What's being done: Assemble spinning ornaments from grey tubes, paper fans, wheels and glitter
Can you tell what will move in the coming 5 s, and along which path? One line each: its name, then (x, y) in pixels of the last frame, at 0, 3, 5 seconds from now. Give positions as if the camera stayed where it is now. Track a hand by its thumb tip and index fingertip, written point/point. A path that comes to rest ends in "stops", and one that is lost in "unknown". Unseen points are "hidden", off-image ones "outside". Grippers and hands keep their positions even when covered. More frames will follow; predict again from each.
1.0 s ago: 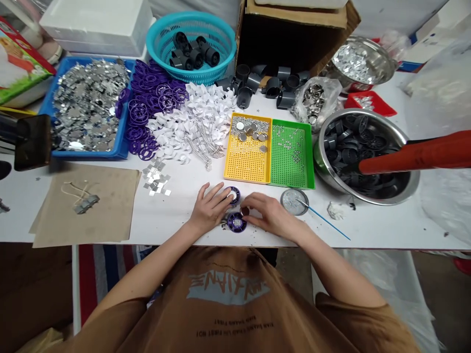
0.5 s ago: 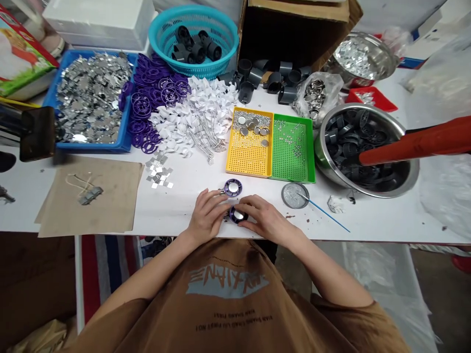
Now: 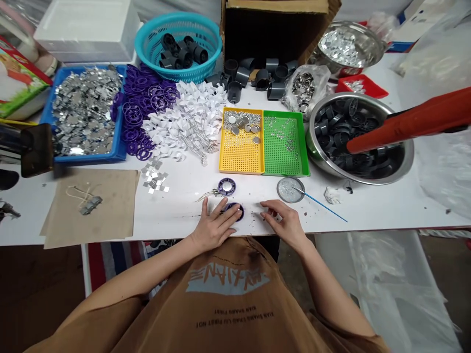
right hand: (264, 212)/(260, 204) (192, 235)/(167, 224) unknown

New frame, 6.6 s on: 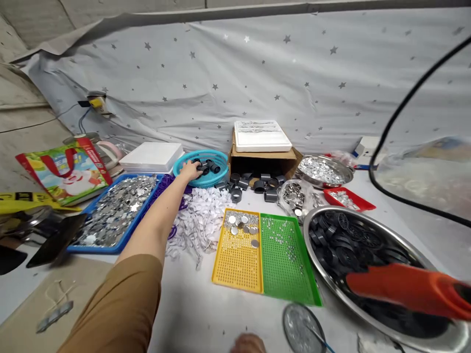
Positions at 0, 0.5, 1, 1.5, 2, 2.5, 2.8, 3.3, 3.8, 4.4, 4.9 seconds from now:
grey tube with spoked wheel end: hidden hidden hidden (187, 262) (191, 270) stops
grey tube with spoked wheel end: hidden hidden (187, 180) (177, 286) (177, 294) (185, 312) (185, 312) (185, 312) (185, 312) (185, 321) (186, 324)
grey tube with spoked wheel end: hidden hidden hidden hidden hidden (182, 282) (176, 282) (163, 290) (160, 345) (163, 336) (164, 333)
grey tube with spoked wheel end: hidden hidden hidden hidden hidden (203, 167) (201, 174) (217, 343) outside (210, 317) (210, 317)
left hand: (205, 172)/(201, 165) (207, 179)/(205, 172) (195, 181)/(196, 178) (182, 300)/(181, 265) (179, 302)/(178, 283) (181, 303)/(184, 284) (169, 299)/(176, 277) (163, 300)/(161, 283) outside/(159, 329) outside/(157, 316) outside/(155, 322)

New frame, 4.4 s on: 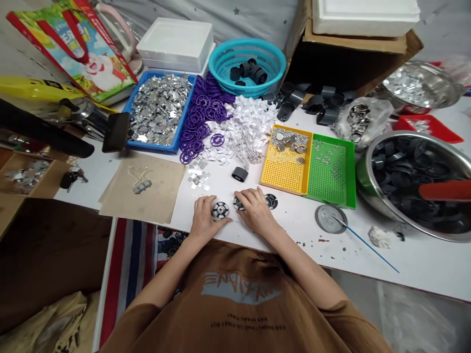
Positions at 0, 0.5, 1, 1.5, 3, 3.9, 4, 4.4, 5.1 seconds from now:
grey tube with spoked wheel end: (240, 174) (240, 174) (240, 174) (237, 174) (246, 212) stops
grey tube with spoked wheel end: (239, 203) (248, 202) (249, 203) (246, 204) (248, 202) (231, 182) stops
grey tube with spoked wheel end: (220, 210) (225, 206) (221, 208) (222, 207) (228, 197) (219, 192) stops
grey tube with spoked wheel end: (270, 201) (270, 201) (270, 201) hidden (269, 199) (251, 197) (251, 197) (248, 196) (254, 194)
small silver tag with string: (148, 183) (148, 183) (148, 183) (148, 183) (148, 183) (148, 183) (148, 183) (146, 185) (239, 214)
left hand: (229, 217)/(217, 198) (223, 216)/(220, 199) (232, 217)/(223, 200) (227, 214)/(227, 197) (241, 209)/(253, 205) (188, 183)/(193, 181) (194, 179)/(198, 177) (145, 181)/(134, 180) (234, 211)/(229, 214)
right hand: (240, 209)/(233, 193) (249, 221)/(245, 209) (250, 212)/(250, 198) (238, 186)/(239, 169) (269, 215)/(270, 201) (242, 199)/(241, 187) (241, 196)/(240, 185) (237, 197)/(235, 188) (243, 223)/(243, 209)

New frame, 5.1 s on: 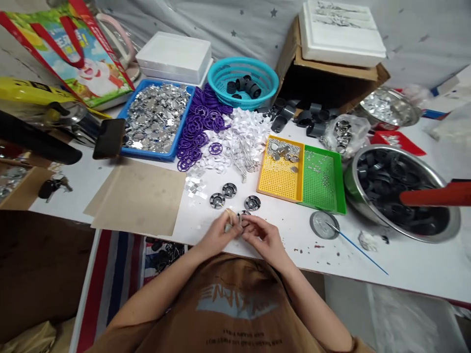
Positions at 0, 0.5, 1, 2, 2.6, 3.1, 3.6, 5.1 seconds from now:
small silver tag with string: (240, 223) (256, 222) (243, 215) (240, 217) (243, 218) stops
small silver tag with string: hidden (221, 226) hidden hidden (241, 223) (269, 203) (261, 201) (251, 207)
small silver tag with string: hidden (221, 228) hidden hidden hidden (219, 205) hidden hidden
left hand: (236, 220)/(230, 223) (236, 222)/(228, 223) (246, 226)/(243, 207) (244, 227)/(244, 209) (239, 239)/(252, 207) (231, 200)/(229, 195) (256, 211)/(250, 197) (245, 222)/(257, 189)
right hand: (244, 232)/(243, 217) (257, 225)/(256, 220) (244, 218)/(243, 217) (250, 228)/(247, 228) (239, 233)/(242, 225) (269, 208)/(268, 200) (264, 205)/(260, 199) (249, 215)/(246, 204)

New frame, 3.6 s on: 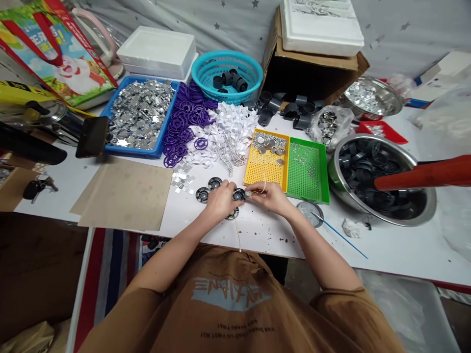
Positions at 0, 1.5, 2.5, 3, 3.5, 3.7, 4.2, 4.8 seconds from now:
grey tube with spoked wheel end: (203, 194) (203, 194) (205, 197) (206, 197) (206, 198) (203, 198) (196, 187) (198, 186)
small silver tag with string: (247, 194) (238, 199) hidden hidden (247, 199) stops
small silver tag with string: hidden hidden (208, 202) (207, 196) (207, 198) (204, 198) (197, 187) (198, 186)
left hand: (242, 203)/(236, 190) (229, 213)/(239, 181) (203, 205)/(204, 187) (206, 202)/(203, 186) (204, 200)/(202, 188) (201, 200)/(202, 189) (204, 192)/(199, 178) (234, 224)/(235, 206)
right hand: (248, 197)/(245, 192) (232, 207)/(230, 196) (201, 207)/(203, 201) (203, 196)/(203, 193) (205, 201)/(206, 201) (200, 206)/(204, 208) (262, 201)/(259, 202) (269, 213)/(266, 213)

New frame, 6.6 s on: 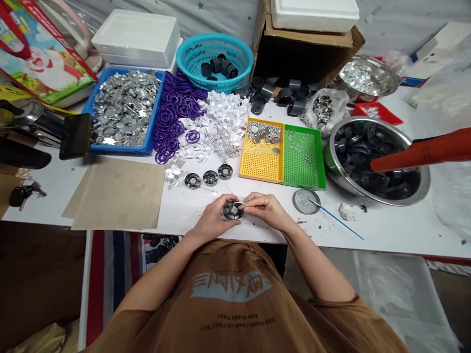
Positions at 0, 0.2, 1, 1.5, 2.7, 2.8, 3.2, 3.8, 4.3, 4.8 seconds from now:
grey tube with spoked wheel end: (233, 210) (235, 210) (236, 210) (236, 207) (235, 205) (238, 206) (242, 206) (242, 211) (245, 215) (245, 216)
small silver tag with string: (234, 210) (237, 210) (237, 209) (238, 207) (236, 204) (239, 206) (242, 206) (243, 211) (246, 215) (246, 216)
left hand: (239, 220)/(237, 199) (244, 221)/(240, 201) (243, 222)/(243, 200) (244, 219)/(239, 199) (246, 217)/(240, 197) (249, 218)/(244, 196) (250, 215)/(248, 198) (252, 215)/(252, 204) (252, 215)/(251, 207) (255, 215)/(253, 209)
right hand: (244, 211)/(240, 208) (244, 210)/(242, 205) (245, 213)/(244, 211) (249, 205)/(247, 205) (253, 216)/(252, 210) (252, 215)/(251, 210) (255, 214)/(255, 214) (255, 214)/(255, 214) (256, 216)/(257, 218) (256, 217)/(257, 219)

